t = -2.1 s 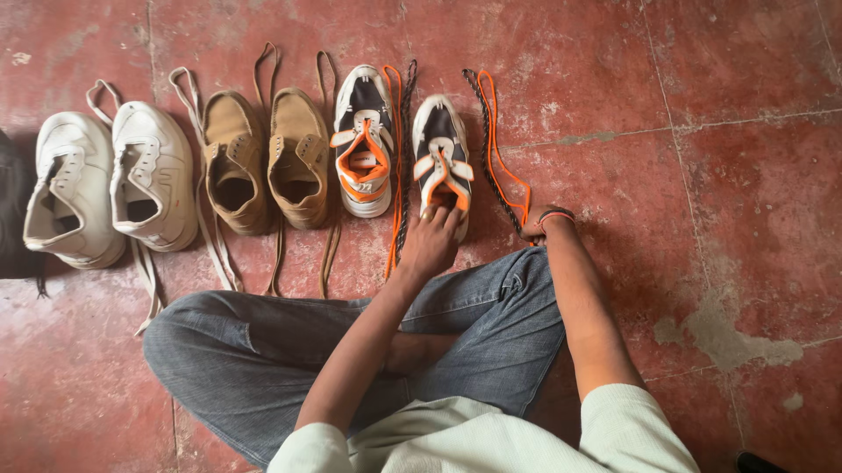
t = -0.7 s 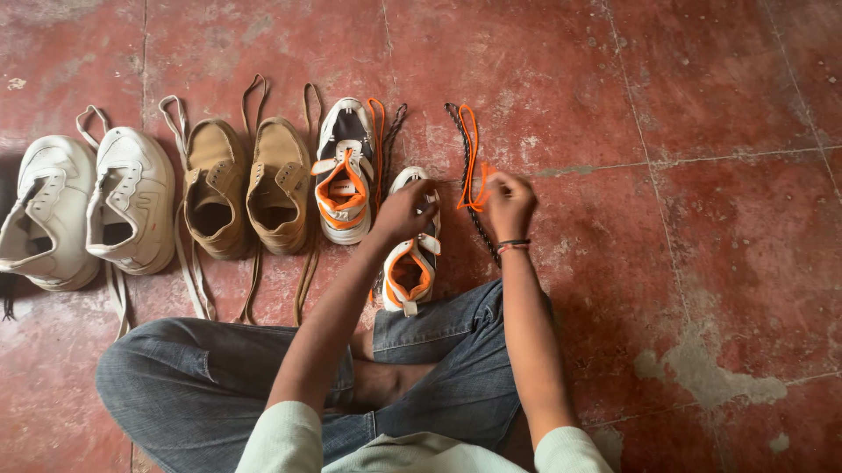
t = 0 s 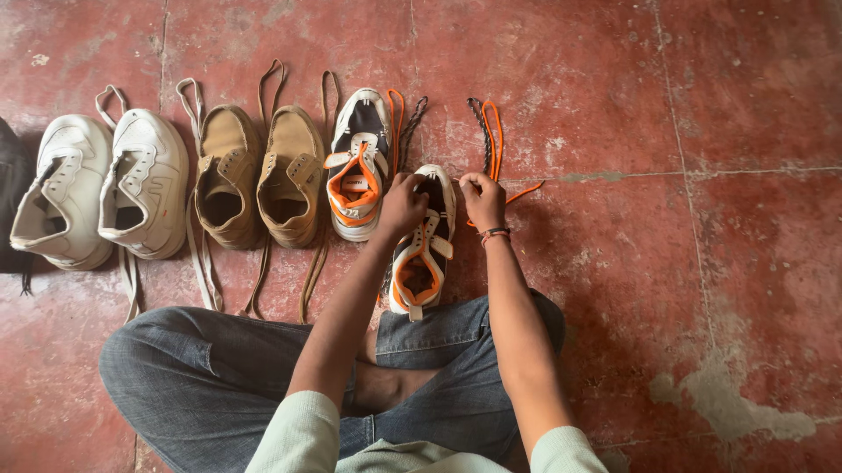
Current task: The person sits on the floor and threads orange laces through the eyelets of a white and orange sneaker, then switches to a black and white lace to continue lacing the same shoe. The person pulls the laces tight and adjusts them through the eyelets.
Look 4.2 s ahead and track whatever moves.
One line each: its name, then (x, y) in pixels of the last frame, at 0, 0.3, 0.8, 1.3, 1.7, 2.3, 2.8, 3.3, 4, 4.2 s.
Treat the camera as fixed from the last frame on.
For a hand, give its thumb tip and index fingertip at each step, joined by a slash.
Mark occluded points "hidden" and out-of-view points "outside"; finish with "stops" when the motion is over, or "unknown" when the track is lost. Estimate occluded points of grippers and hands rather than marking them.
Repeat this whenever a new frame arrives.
orange shoelace: (497, 160) (499, 165) (496, 163) (496, 162) (495, 162) (494, 161) (495, 162) (495, 163) (446, 189) (455, 190)
black and white shoelace: (487, 151) (487, 151) (487, 151) (487, 151) (487, 151) (487, 151) (487, 151) (487, 151) (465, 225) (490, 272)
left hand: (424, 195)/(421, 178) (425, 192)/(425, 177) (425, 183)/(423, 171) (424, 179)/(425, 170) (425, 176)/(423, 172) (423, 172)/(421, 171) (423, 172)/(416, 170) (424, 172)/(420, 172) (389, 166)/(385, 170) (371, 164)/(366, 167)
right hand: (462, 180)/(462, 180) (446, 177)/(448, 177) (441, 177)/(442, 176) (437, 176)/(439, 175) (437, 177)/(438, 174) (440, 178)/(439, 174) (440, 180)/(439, 173) (441, 181)/(439, 172) (470, 194)/(469, 188) (495, 190)/(493, 189)

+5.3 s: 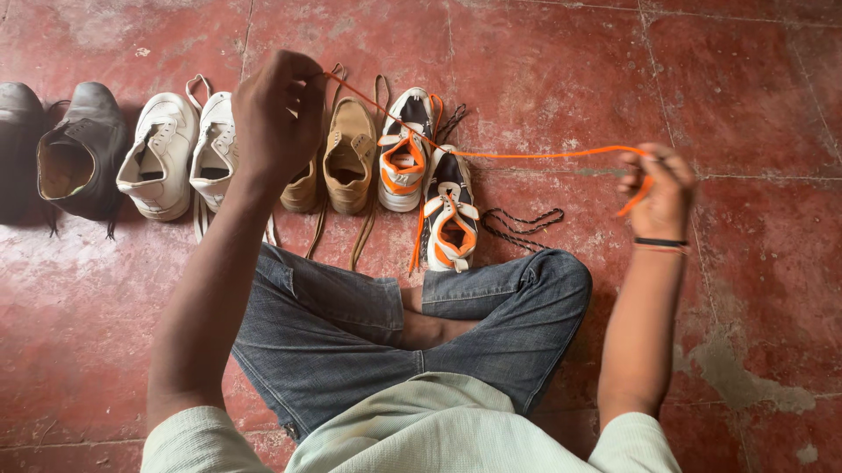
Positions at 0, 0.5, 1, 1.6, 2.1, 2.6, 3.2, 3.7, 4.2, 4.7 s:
orange shoelace: (480, 155) (454, 156) (464, 167) (447, 216) (434, 216) (440, 217) (444, 236) stops
left hand: (318, 78)/(310, 75) (318, 116)/(313, 124) (448, 247)/(449, 241) (457, 319)/(451, 314) (420, 323)/(416, 317) (424, 324)/(423, 322) (441, 347)/(439, 338) (449, 357)/(447, 348) stops
right hand: (650, 156)/(648, 148) (569, 153)/(563, 150) (549, 209)/(539, 204) (490, 269)/(490, 263) (449, 256)/(452, 258) (443, 251)/(448, 256) (454, 333)/(447, 341) (462, 328)/(445, 331) (462, 330)/(451, 345) (461, 342)/(452, 348)

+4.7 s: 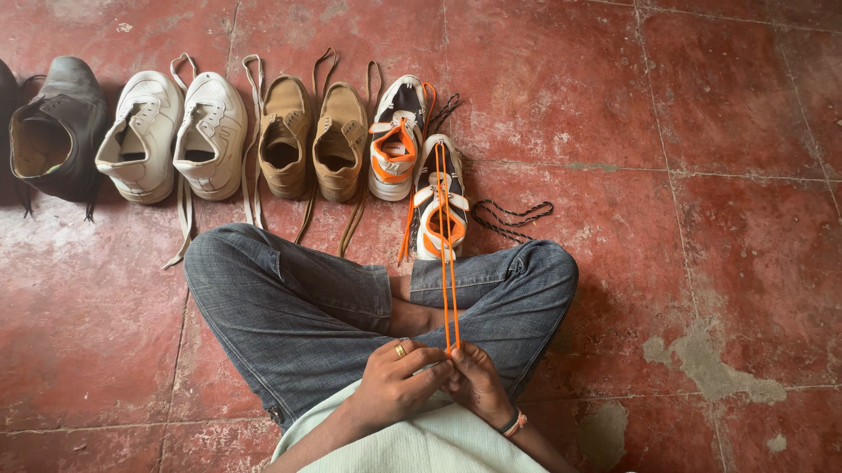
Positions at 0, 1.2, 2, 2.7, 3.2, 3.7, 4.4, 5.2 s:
orange shoelace: (447, 247) (448, 242) (454, 233) (439, 233) stops
left hand: (447, 377)/(449, 367) (449, 348)/(455, 337) (472, 339)/(477, 323) (454, 296)/(453, 294) (461, 305)/(463, 300) stops
right hand: (459, 353)/(450, 359) (455, 336)/(455, 330) (478, 328)/(480, 325) (472, 294)/(470, 281) (473, 285)/(466, 289) (477, 286)/(471, 289) (476, 288)/(470, 292) (468, 293)/(460, 290)

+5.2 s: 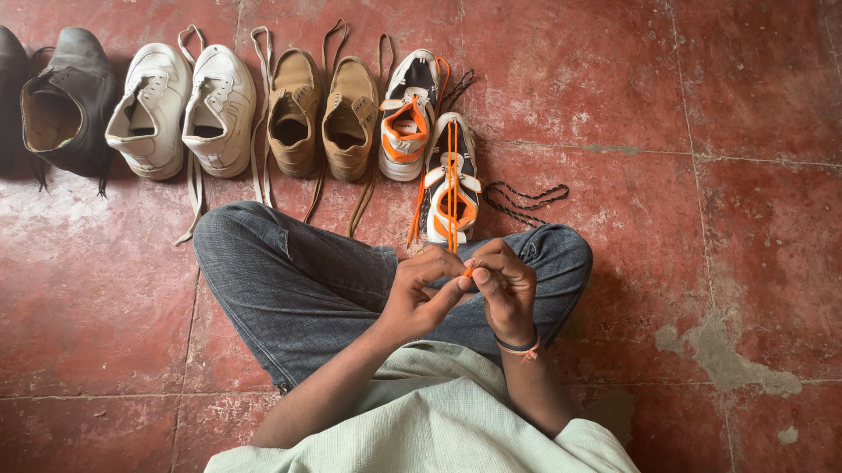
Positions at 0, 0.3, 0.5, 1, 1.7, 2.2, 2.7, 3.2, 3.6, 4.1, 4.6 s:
white, black and orange sneaker: (453, 179) (453, 179) (453, 179) (453, 179) (453, 179) (453, 179) (453, 179) (461, 175) (466, 173) (468, 173) (493, 172)
orange shoelace: (453, 206) (452, 207) (452, 206) (451, 207) (450, 208) (460, 219) (482, 245) (511, 235) (543, 242) (560, 228) (514, 220)
left hand: (471, 283)/(469, 281) (470, 283)/(471, 280) (468, 282)/(468, 281) (468, 281)/(466, 281) (466, 281)/(464, 277) (470, 282)/(474, 274) (477, 259)/(484, 242) (475, 225)/(483, 205) (477, 195)/(486, 170) (488, 167)/(497, 135) (496, 236)/(506, 211)
right hand: (478, 273)/(470, 270) (479, 273)/(471, 270) (478, 275)/(469, 268) (473, 273)/(467, 269) (467, 276)/(461, 271) (498, 263)/(493, 262) (553, 260)/(547, 256) (605, 306)/(597, 290) (660, 358)/(649, 352) (665, 343)/(654, 332) (604, 247)/(601, 242)

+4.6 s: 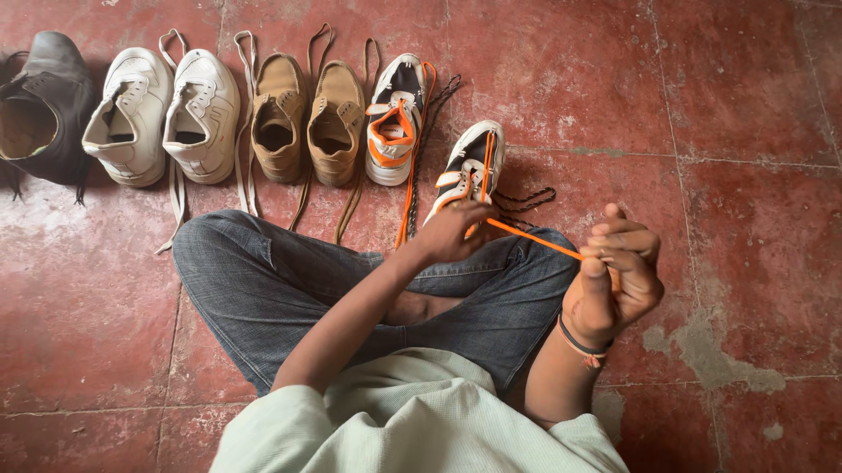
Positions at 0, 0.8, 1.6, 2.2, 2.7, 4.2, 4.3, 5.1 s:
white, black and orange sneaker: (467, 177) (467, 177) (467, 177) (471, 144) (460, 162) (465, 169) stops
orange shoelace: (500, 225) (490, 233) (512, 168) (559, 122) (497, 138) (511, 137) stops
left hand: (484, 237)/(494, 211) (495, 312)/(504, 292) (517, 155)/(522, 137) (481, 118)/(481, 103) (460, 149)/(448, 137) (455, 145)/(454, 147) stops
right hand: (590, 260)/(587, 253) (501, 311)/(501, 300) (549, 142)/(539, 142) (665, 68)/(656, 82) (474, 132)/(476, 130) (473, 133)/(471, 131) stops

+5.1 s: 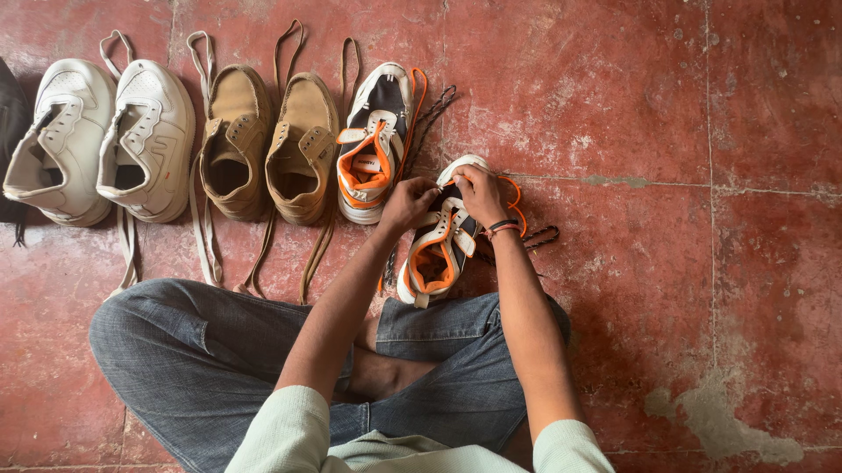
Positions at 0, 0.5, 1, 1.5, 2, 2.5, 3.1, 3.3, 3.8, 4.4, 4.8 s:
white, black and orange sneaker: (442, 233) (442, 232) (442, 231) (444, 230) (441, 235) (432, 255) (432, 255) (432, 255) (436, 243) (435, 237) (435, 235)
orange shoelace: (500, 185) (498, 186) (499, 183) (499, 183) (495, 189) (431, 213) (416, 234) (414, 230) (418, 220) stops
left hand: (437, 193)/(436, 189) (437, 192)/(436, 190) (436, 192)/(436, 189) (435, 198)/(433, 193) (424, 205)/(422, 206) (362, 258)/(362, 259) (324, 335)/(330, 333) (339, 271)/(341, 275) (367, 219)/(370, 224) (373, 219)/(376, 224) (375, 219)/(377, 225)
right hand: (455, 177)/(455, 176) (455, 182)/(455, 178) (456, 184)/(453, 181) (451, 186)/(449, 184) (458, 185)/(457, 179) (516, 183)/(514, 174) (498, 203)/(501, 205) (487, 210)/(486, 204) (486, 199)/(479, 198) stops

